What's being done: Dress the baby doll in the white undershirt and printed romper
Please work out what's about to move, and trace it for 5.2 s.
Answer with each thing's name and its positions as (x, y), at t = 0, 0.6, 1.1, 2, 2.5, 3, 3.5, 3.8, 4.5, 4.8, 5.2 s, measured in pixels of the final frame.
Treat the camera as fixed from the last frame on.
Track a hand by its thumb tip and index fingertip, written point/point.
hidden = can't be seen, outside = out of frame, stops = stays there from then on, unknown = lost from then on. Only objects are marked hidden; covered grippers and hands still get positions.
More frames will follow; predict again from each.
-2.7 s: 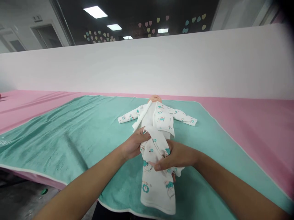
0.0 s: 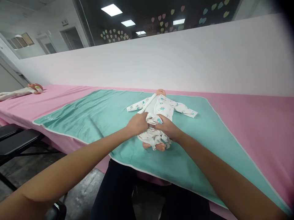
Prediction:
white printed baby pants: (155, 134) (145, 153) (148, 143) (153, 134) (151, 133) (151, 133) (151, 133) (150, 137) (154, 130) (153, 129) (151, 130)
left hand: (147, 124)/(148, 121) (143, 152)/(143, 144) (141, 142)/(141, 132) (152, 120)/(153, 120) (145, 112)/(146, 114) (139, 107)/(139, 106) (139, 110)/(140, 108) (146, 123)/(148, 123) (144, 109)/(145, 110) (143, 107)/(144, 108) (147, 102)/(147, 104)
right hand: (154, 126)/(152, 120) (149, 139)/(150, 133) (149, 136)/(146, 130) (161, 115)/(160, 115) (159, 119)/(160, 113) (181, 108)/(180, 110) (171, 119)/(172, 121) (158, 132)/(159, 127) (164, 111)/(166, 113) (161, 106)/(164, 108) (157, 111)/(159, 111)

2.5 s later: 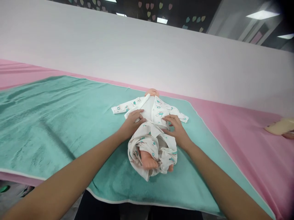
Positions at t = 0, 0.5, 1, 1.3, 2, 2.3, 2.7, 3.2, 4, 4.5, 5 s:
white printed baby pants: (153, 147) (153, 147) (153, 147) (150, 152) (152, 141) (149, 139) (148, 140) (151, 133) (155, 128) (156, 128) (155, 135)
baby doll: (152, 120) (152, 120) (152, 120) (152, 120) (152, 120) (151, 117) (151, 116) (152, 112) (156, 111) (157, 110) (155, 113)
left hand: (144, 119)/(144, 122) (133, 111)/(131, 108) (134, 116)/(136, 112) (149, 136)/(149, 135) (143, 115)/(143, 116) (139, 112)/(140, 112) (145, 105)/(144, 107) (145, 106)/(141, 110) (145, 113)/(146, 112) (147, 111)/(144, 110) (146, 110)/(144, 110)
right hand: (162, 128)/(162, 120) (186, 117)/(183, 118) (176, 129)/(176, 131) (165, 148)/(165, 141) (167, 119)/(169, 121) (162, 112)/(164, 114) (159, 118)/(161, 119) (162, 105)/(163, 110) (169, 115)/(166, 113) unknown

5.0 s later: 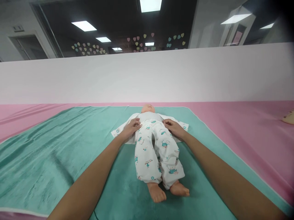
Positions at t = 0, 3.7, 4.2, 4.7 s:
white printed baby pants: (156, 150) (154, 145) (152, 146) (152, 147)
right hand: (164, 124)/(164, 126) (153, 112)/(154, 114) (145, 114)/(149, 114) (149, 112)/(151, 113)

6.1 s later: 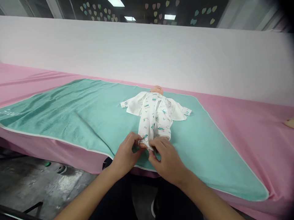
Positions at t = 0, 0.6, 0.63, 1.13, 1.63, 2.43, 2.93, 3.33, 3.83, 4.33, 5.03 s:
white printed baby pants: (155, 119) (156, 118) (156, 117) (156, 116) (156, 119) (155, 129) stops
left hand: (142, 146)/(143, 140) (157, 150)/(159, 143) (159, 149)/(162, 141) (162, 140)/(162, 141) (165, 149)/(167, 150) (162, 108)/(163, 104) (147, 97)/(149, 95) (136, 98)/(133, 97) (142, 95)/(140, 96) (141, 89)/(142, 91) (147, 94)/(148, 91)
right hand: (151, 150)/(148, 149) (168, 141)/(168, 140) (168, 141)/(167, 140) (169, 139)/(171, 143) (167, 147)/(169, 144) (171, 122)/(168, 119) (162, 97)/(160, 94) (175, 100)/(177, 104) (173, 108)/(176, 110) (168, 96)/(166, 93) (162, 96)/(160, 95)

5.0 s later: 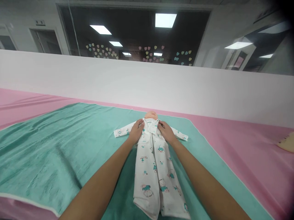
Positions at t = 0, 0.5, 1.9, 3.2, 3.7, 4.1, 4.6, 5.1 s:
white printed long-sleeved baby top: (151, 127) (152, 127) (151, 129) (150, 132) stops
left hand: (144, 123)/(144, 119) (142, 121)/(141, 120) (153, 119)/(151, 123) (151, 116)/(151, 119) (152, 119)/(151, 119) (152, 119)/(152, 119) (152, 120)/(151, 122) (151, 119)/(151, 118)
right hand: (159, 124)/(157, 122) (166, 125)/(163, 125) (155, 142)/(152, 144) (155, 117)/(153, 119) (155, 119)/(154, 119) (154, 120)/(153, 120) stops

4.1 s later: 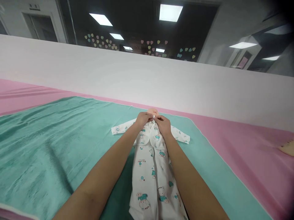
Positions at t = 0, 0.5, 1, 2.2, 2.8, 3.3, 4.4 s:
left hand: (153, 117)/(153, 118) (154, 119)/(153, 120) (152, 118)/(153, 116) (152, 126)/(151, 127) (152, 124)/(151, 125) (152, 125)/(152, 126) (153, 126)/(152, 127)
right hand: (155, 118)/(154, 119) (154, 120)/(153, 120) (155, 120)/(154, 120) (155, 127)/(154, 126) (155, 128)/(154, 126) (156, 129)/(154, 128) (155, 130)/(153, 129)

